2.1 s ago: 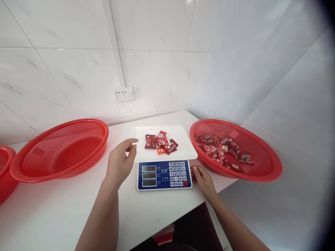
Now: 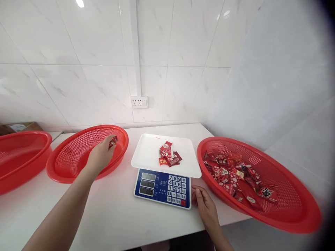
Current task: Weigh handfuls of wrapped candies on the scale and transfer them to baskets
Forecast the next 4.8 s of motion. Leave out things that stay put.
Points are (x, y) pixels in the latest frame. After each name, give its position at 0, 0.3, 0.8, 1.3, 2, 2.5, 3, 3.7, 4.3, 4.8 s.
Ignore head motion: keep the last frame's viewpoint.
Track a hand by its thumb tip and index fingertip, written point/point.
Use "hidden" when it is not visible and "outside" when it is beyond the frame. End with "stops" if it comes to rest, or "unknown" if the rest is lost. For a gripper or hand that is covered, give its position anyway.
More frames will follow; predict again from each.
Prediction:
dark red candy packet: (113, 142) (99, 169) stops
red and white candy packets: (165, 151) (165, 151) (167, 148) (168, 153) (131, 152) (103, 151) stops
bunch of small red and orange candies: (170, 160) (170, 160) (170, 160) (170, 160) (170, 160) (173, 158) (169, 145) (141, 135) hidden hidden
left hand: (117, 145)/(117, 138) (154, 155)/(156, 149) (165, 149)/(170, 140) (177, 164)/(174, 155) (133, 148)/(128, 142) (171, 161)/(177, 156) (171, 148)/(168, 143) (141, 137)/(140, 137) unknown
right hand: (196, 189)/(191, 188) (196, 189)/(191, 188) (197, 190)/(192, 188) (196, 189)/(192, 188) (196, 189)/(192, 187) (197, 190)/(192, 189) (196, 190)/(191, 189) (196, 190)/(192, 189) (219, 198)/(211, 191) (221, 188)/(211, 169)

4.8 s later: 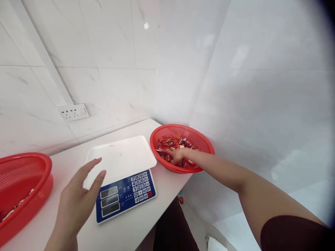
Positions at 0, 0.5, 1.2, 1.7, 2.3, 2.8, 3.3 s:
red candies with white dots: hidden (174, 146) (112, 171) stops
long red and white candy packet: hidden hidden (124, 145) (128, 163) stops
left hand: (102, 171)/(97, 160) (98, 173)/(98, 167) (102, 175)/(104, 166) (108, 181)/(111, 171) (105, 177)/(106, 168) stops
right hand: (173, 166)/(165, 154) (175, 151)/(171, 148) (119, 149)/(118, 148) (145, 141)/(144, 137) (175, 154)/(170, 151) unknown

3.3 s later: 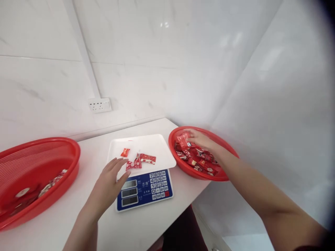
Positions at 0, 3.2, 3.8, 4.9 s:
large red packet with gold print: (184, 140) (144, 151) stops
dark red patterned candy packet: hidden hidden (150, 146) (133, 150)
left hand: (128, 171)/(128, 161) (120, 169)/(118, 162) (117, 168)/(118, 161) (110, 169)/(111, 159)

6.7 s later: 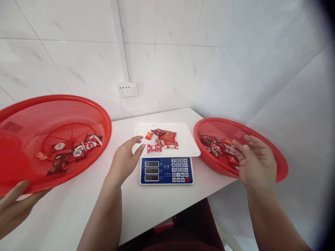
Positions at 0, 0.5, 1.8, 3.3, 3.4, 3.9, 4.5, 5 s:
red candies with white dots: (154, 147) (154, 147) (154, 147) (158, 147) (157, 146) (161, 141) (115, 129) (105, 138)
left hand: (144, 144)/(143, 138) (161, 138)/(159, 130) (143, 146)/(136, 135) (157, 141)/(155, 143) (160, 149)/(155, 147) (163, 143)/(160, 141) (121, 130)/(116, 121) (175, 147)/(176, 145)
right hand: (243, 144)/(247, 139) (201, 173)/(200, 170) stops

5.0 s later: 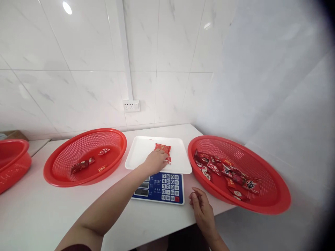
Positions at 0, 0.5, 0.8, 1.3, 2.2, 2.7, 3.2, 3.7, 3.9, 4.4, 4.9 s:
long red and white candy packet: (167, 160) (123, 144) (99, 157) stops
large red packet with gold print: (163, 149) (163, 149) (162, 149) (165, 151) (116, 157) (84, 159) stops
bunch of three red candies: hidden hidden hidden hidden hidden hidden hidden (217, 156) (198, 145) (153, 159) (150, 159)
left hand: (167, 162)/(168, 160) (131, 144)/(132, 142) (159, 146)/(155, 143) (164, 150)/(161, 141) (112, 158)/(107, 151) (122, 150)/(107, 134) (137, 157)/(130, 141) (128, 150)/(123, 140) (132, 155)/(131, 145) (107, 149)/(110, 141) (117, 153)/(121, 146)
right hand: (193, 194)/(191, 189) (192, 194)/(190, 190) (192, 194)/(190, 189) (197, 195)/(194, 192) (172, 181)/(168, 177) (216, 183)/(204, 167) (203, 170)/(199, 165) (219, 157)/(219, 154) (196, 144)/(196, 143) (155, 147)/(156, 148) (150, 159)/(150, 149)

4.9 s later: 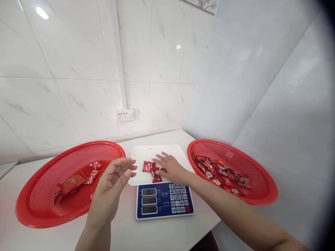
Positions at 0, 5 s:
left hand: (130, 169)/(130, 160) (138, 172)/(137, 164)
right hand: (156, 171)/(152, 159) (225, 170)/(218, 167)

